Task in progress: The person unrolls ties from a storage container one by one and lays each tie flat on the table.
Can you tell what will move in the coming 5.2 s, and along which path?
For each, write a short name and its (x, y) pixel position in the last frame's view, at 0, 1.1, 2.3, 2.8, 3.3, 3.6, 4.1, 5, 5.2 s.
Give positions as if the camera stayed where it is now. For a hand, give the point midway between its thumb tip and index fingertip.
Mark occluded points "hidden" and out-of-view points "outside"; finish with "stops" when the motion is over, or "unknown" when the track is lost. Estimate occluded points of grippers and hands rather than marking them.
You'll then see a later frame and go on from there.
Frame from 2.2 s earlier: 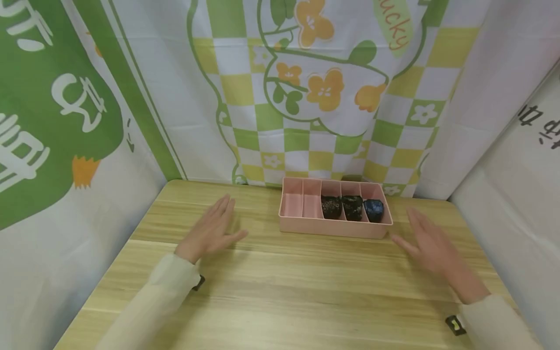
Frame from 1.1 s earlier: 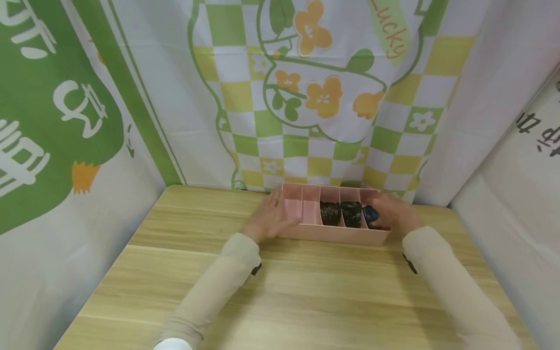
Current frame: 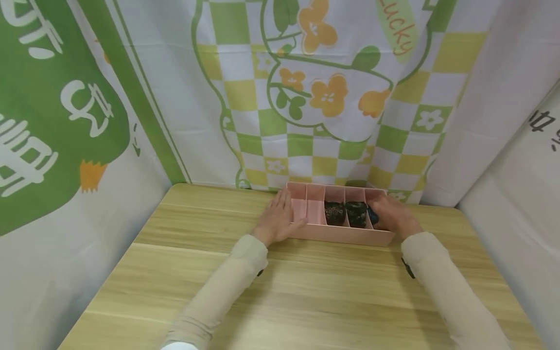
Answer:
navy tie with blue floral pattern: (373, 215) (376, 209) (382, 198) (381, 209) (364, 231) (353, 244) (337, 265) (322, 281) (320, 281)
right hand: (362, 217) (365, 209) (372, 198) (370, 207) (352, 229) (342, 241) (328, 266) (317, 278) (312, 279)

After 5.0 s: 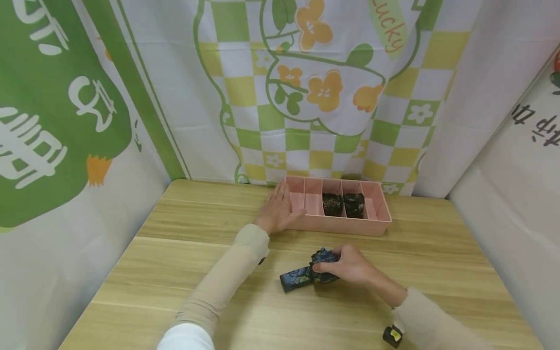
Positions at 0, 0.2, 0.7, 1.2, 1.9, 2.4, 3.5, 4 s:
navy tie with blue floral pattern: (320, 267) (318, 267) (317, 269) (323, 269) (323, 271) (309, 276) (329, 272) (339, 270)
right hand: (316, 265) (311, 266) (312, 265) (323, 261) (311, 245) (298, 259) (324, 262) (341, 263)

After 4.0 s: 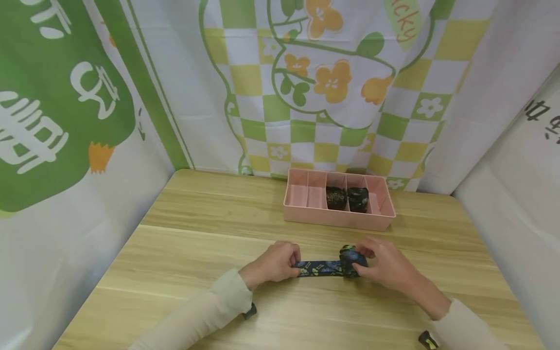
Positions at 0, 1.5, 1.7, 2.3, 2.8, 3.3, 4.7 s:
navy tie with blue floral pattern: (341, 264) (316, 269) (317, 269) (311, 270) (318, 270) (324, 270) (324, 271)
left hand: (292, 265) (261, 267) stops
right hand: (344, 257) (322, 259) (328, 259) (317, 257) (334, 256) (348, 256) (346, 255)

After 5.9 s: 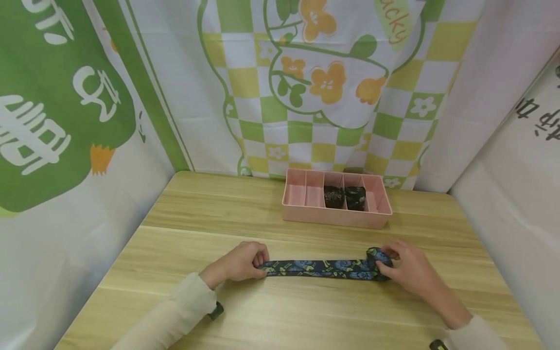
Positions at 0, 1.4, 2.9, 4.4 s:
navy tie with blue floral pattern: (331, 268) (334, 269) (322, 269) (315, 266)
left hand: (260, 266) (258, 266) (236, 266) (227, 261)

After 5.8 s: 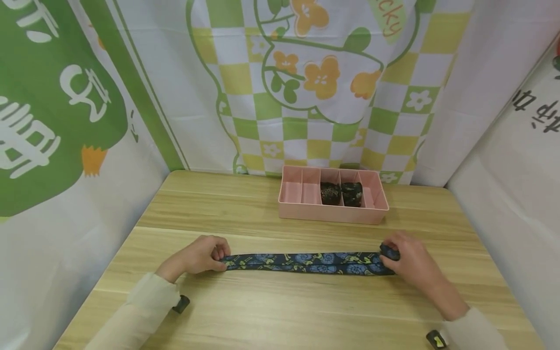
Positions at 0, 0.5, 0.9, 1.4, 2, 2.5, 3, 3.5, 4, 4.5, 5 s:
left hand: (223, 260) (219, 258) (218, 258) (217, 259) (208, 258) (205, 257) (198, 255) stops
right hand: (371, 249) (384, 249) (384, 248) (376, 249) (386, 248) (383, 251) (390, 249) (388, 250) (403, 249) (399, 249) (411, 247)

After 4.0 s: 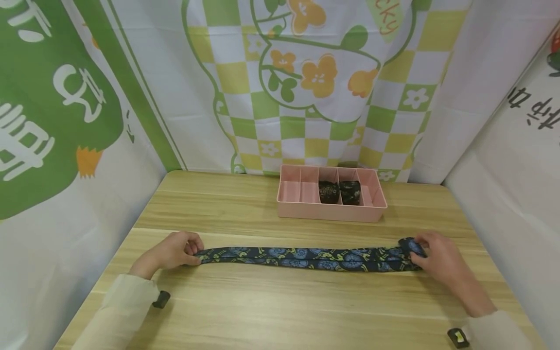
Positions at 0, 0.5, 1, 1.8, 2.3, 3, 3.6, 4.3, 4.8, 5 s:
navy tie with blue floral pattern: (312, 259) (313, 259) (313, 258) (312, 256) (313, 257) (315, 256) (313, 249) (313, 233) stops
left hand: (197, 255) (196, 255) (193, 254) (184, 252) (185, 252) (185, 252) (185, 243) (192, 226) (234, 199) (253, 188)
right hand: (401, 247) (397, 247) (409, 245) (416, 246) (418, 242) (423, 250) (416, 248) (411, 234) (385, 192) (365, 183)

